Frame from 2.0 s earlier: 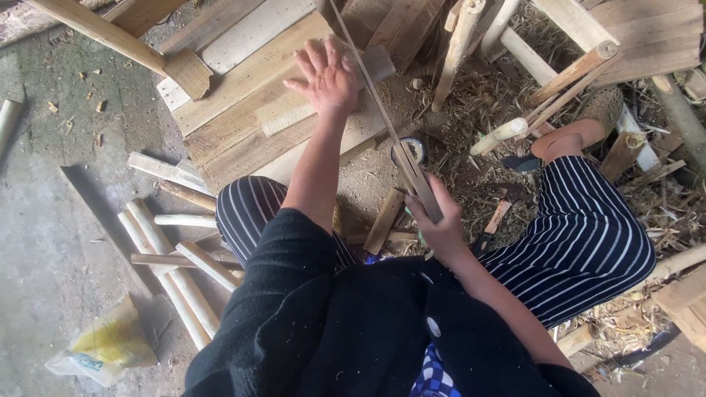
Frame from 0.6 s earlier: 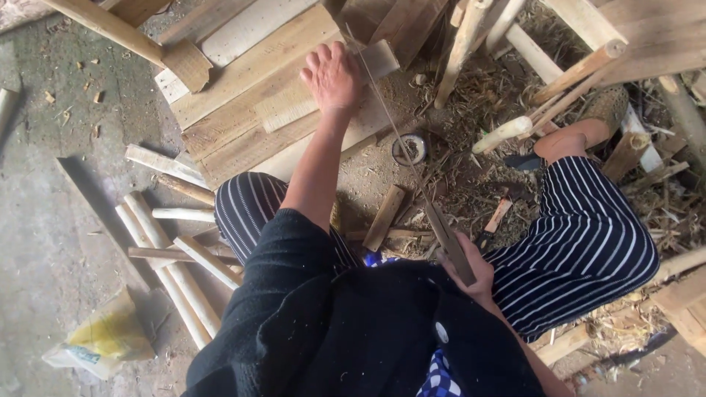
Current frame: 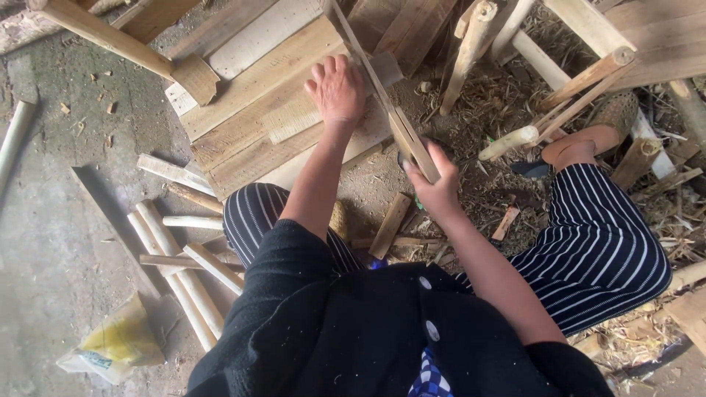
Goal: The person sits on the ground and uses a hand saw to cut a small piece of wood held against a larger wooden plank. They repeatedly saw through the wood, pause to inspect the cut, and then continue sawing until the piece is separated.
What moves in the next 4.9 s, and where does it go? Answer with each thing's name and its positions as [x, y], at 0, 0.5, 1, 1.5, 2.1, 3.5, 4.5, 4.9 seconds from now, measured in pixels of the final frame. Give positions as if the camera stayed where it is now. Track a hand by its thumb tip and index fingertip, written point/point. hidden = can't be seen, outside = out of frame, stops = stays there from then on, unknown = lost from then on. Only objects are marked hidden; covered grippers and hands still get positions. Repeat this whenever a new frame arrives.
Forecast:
hand saw with wooden handle: [378, 88] [411, 168] [405, 110] [494, 217] [468, 216] [494, 241] [482, 220] [499, 212]
small pale wooden slat with saw cut: [333, 98] [335, 94] [332, 98] [330, 94] [387, 102] [450, 183] [416, 171] [407, 166]
left hand: [352, 63]/[348, 72] [352, 66]/[349, 68] [348, 74]/[346, 69] [382, 101]/[356, 53] [427, 115]/[427, 74] [456, 176]/[474, 161] [444, 137]/[453, 135] [445, 137]/[460, 132]
right hand: [405, 164]/[412, 148] [442, 255]/[451, 230] [439, 183]/[445, 161] [523, 301]/[535, 275] [457, 290]/[456, 257] [520, 166]/[521, 151] [462, 284]/[465, 249] [496, 271]/[528, 232]

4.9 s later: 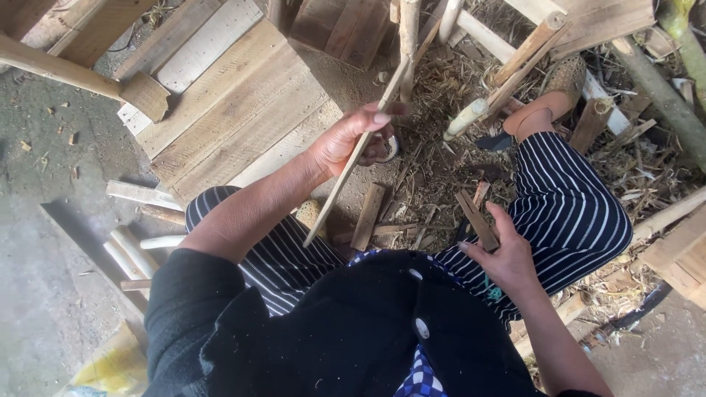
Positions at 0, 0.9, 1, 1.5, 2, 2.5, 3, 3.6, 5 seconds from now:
hand saw with wooden handle: [455, 185] [433, 151] [401, 120] [331, 98] [325, 103] [310, 81] [369, 156] [316, 81] [366, 158]
small pale wooden slat with saw cut: [359, 152] [279, 96] stops
left hand: [386, 118]/[405, 113] [321, 96]/[305, 61] [323, 97]/[308, 62] [288, 71]/[282, 70] [294, 71]/[283, 69] [292, 68]/[286, 67] [291, 58]/[289, 70] [294, 66]/[292, 70] [296, 69]/[289, 68]
right hand: [462, 243]/[488, 201] [490, 244]/[494, 215] [451, 209]/[462, 175] [377, 173]/[384, 143] [371, 182]/[380, 152] [342, 145]/[350, 122] [412, 246]/[422, 217] [351, 150]/[360, 125] [404, 237]/[412, 210]

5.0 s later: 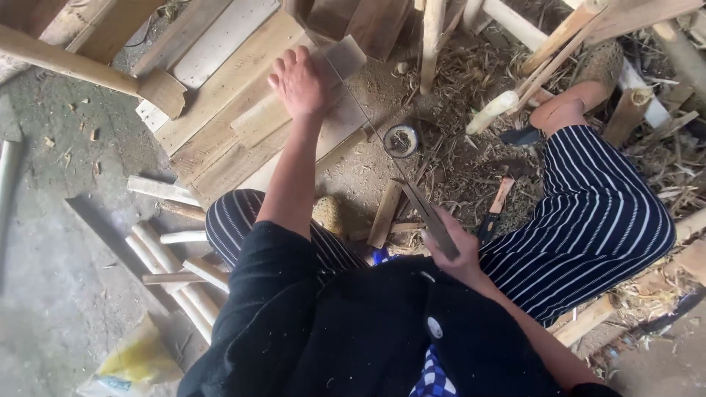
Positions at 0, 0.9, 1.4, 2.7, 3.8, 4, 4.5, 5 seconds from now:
hand saw with wooden handle: [388, 154] [373, 106] [364, 112] [471, 150] [473, 210] stops
small pale wooden slat with saw cut: [300, 92] [296, 93] [296, 94] [297, 93] [418, 156] [419, 161] [433, 146] [432, 142]
left hand: [313, 62]/[306, 61] [307, 59]/[305, 65] [309, 56]/[305, 63] [344, 59]/[303, 62] [444, 145]/[448, 132] [434, 167]/[456, 156] [450, 175]/[466, 118] [444, 174]/[461, 115]
right hand: [428, 237]/[436, 209] [412, 187]/[426, 156] [408, 195]/[421, 162] [545, 264]/[559, 224] [487, 129]/[477, 115] [500, 130]/[490, 113] [500, 121]/[496, 83] [499, 130]/[503, 77]

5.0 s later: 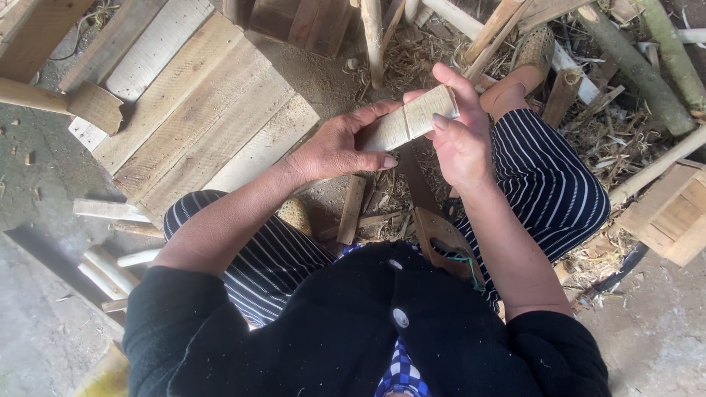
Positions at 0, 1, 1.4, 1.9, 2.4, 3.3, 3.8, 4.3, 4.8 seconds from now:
hand saw with wooden handle: [421, 196] [421, 196] [421, 196] [421, 196] [417, 188] [481, 156] [301, 99] [294, 107] [297, 111]
small pale wooden slat with saw cut: [377, 137] [348, 145] [338, 141] [334, 146] [243, 95] [253, 97] stops
left hand: [391, 166]/[402, 108] [385, 165]/[387, 102] [370, 156]/[370, 98] [360, 146]/[370, 103] [279, 102]/[274, 60] [249, 66]/[247, 72] [254, 67]/[249, 72] [254, 70]/[249, 71] [256, 59]/[253, 69]
right hand: [436, 120]/[437, 70] [410, 130]/[430, 81] [416, 144]/[449, 92] [429, 153]/[444, 117] [458, 277]/[439, 249] [549, 269]/[581, 277] [356, 171]/[362, 175] [349, 178]/[357, 181] [348, 183]/[355, 188]

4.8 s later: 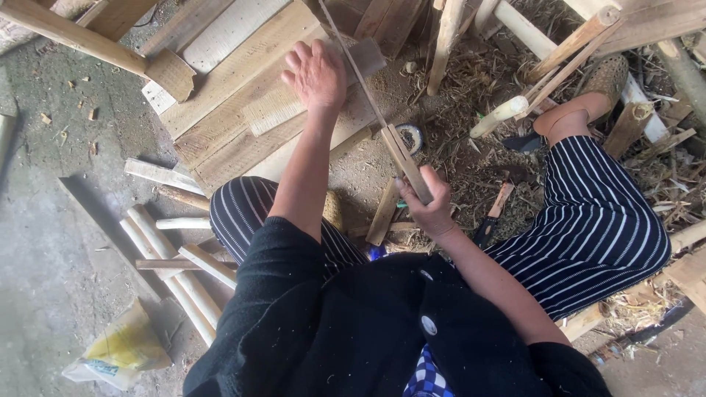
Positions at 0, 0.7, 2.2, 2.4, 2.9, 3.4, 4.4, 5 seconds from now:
hand saw with wooden handle: [371, 101] [406, 156] [391, 140] [408, 162] [387, 89] [483, 196] [483, 209] [476, 199]
small pale wooden slat with saw cut: [317, 86] [317, 81] [314, 91] [318, 85] [312, 88] [314, 79] [438, 151] [380, 96]
left hand: [329, 47]/[323, 57] [329, 47]/[326, 58] [329, 51]/[327, 49] [329, 54]/[329, 53] [323, 64]/[323, 53] [348, 64]/[329, 49] [449, 170]/[464, 156] [405, 99]/[416, 76]
right hand: [400, 182]/[406, 188] [436, 248]/[446, 242] [423, 212]/[436, 197] [439, 238]/[443, 232] [433, 164]/[433, 164] [492, 274]/[503, 263] [521, 132]/[512, 113] [478, 283]/[471, 256]

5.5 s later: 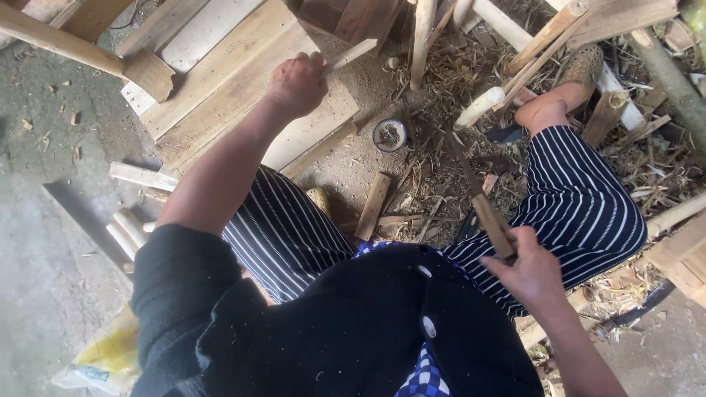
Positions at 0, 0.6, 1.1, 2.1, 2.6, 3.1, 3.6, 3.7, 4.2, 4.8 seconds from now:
hand saw with wooden handle: [469, 182] [476, 147] [364, 87] [359, 95] [360, 96] [363, 106] [376, 98] [377, 110] [382, 125] [388, 98]
small pale wooden slat with saw cut: [309, 75] [300, 79] [299, 86] [299, 85] [299, 84] [301, 81] [305, 91] [307, 92] [300, 100] [293, 89]
left hand: [325, 72]/[320, 75] [317, 77]/[308, 82] [312, 78]/[310, 79] [318, 76]/[310, 80] [327, 75]/[310, 81] [310, 78]/[307, 88] [316, 88]/[312, 80] [329, 93]/[317, 75] [317, 96]/[319, 63] [330, 95]/[311, 55]
right hand: [478, 263]/[500, 245] [533, 272]/[534, 268] [401, 172]/[406, 178] [399, 180]/[405, 185] [400, 181]/[407, 187] [403, 193]/[412, 199] [427, 169]/[425, 176] [423, 186]/[421, 185] [425, 196]/[423, 201] [429, 177]/[427, 187]

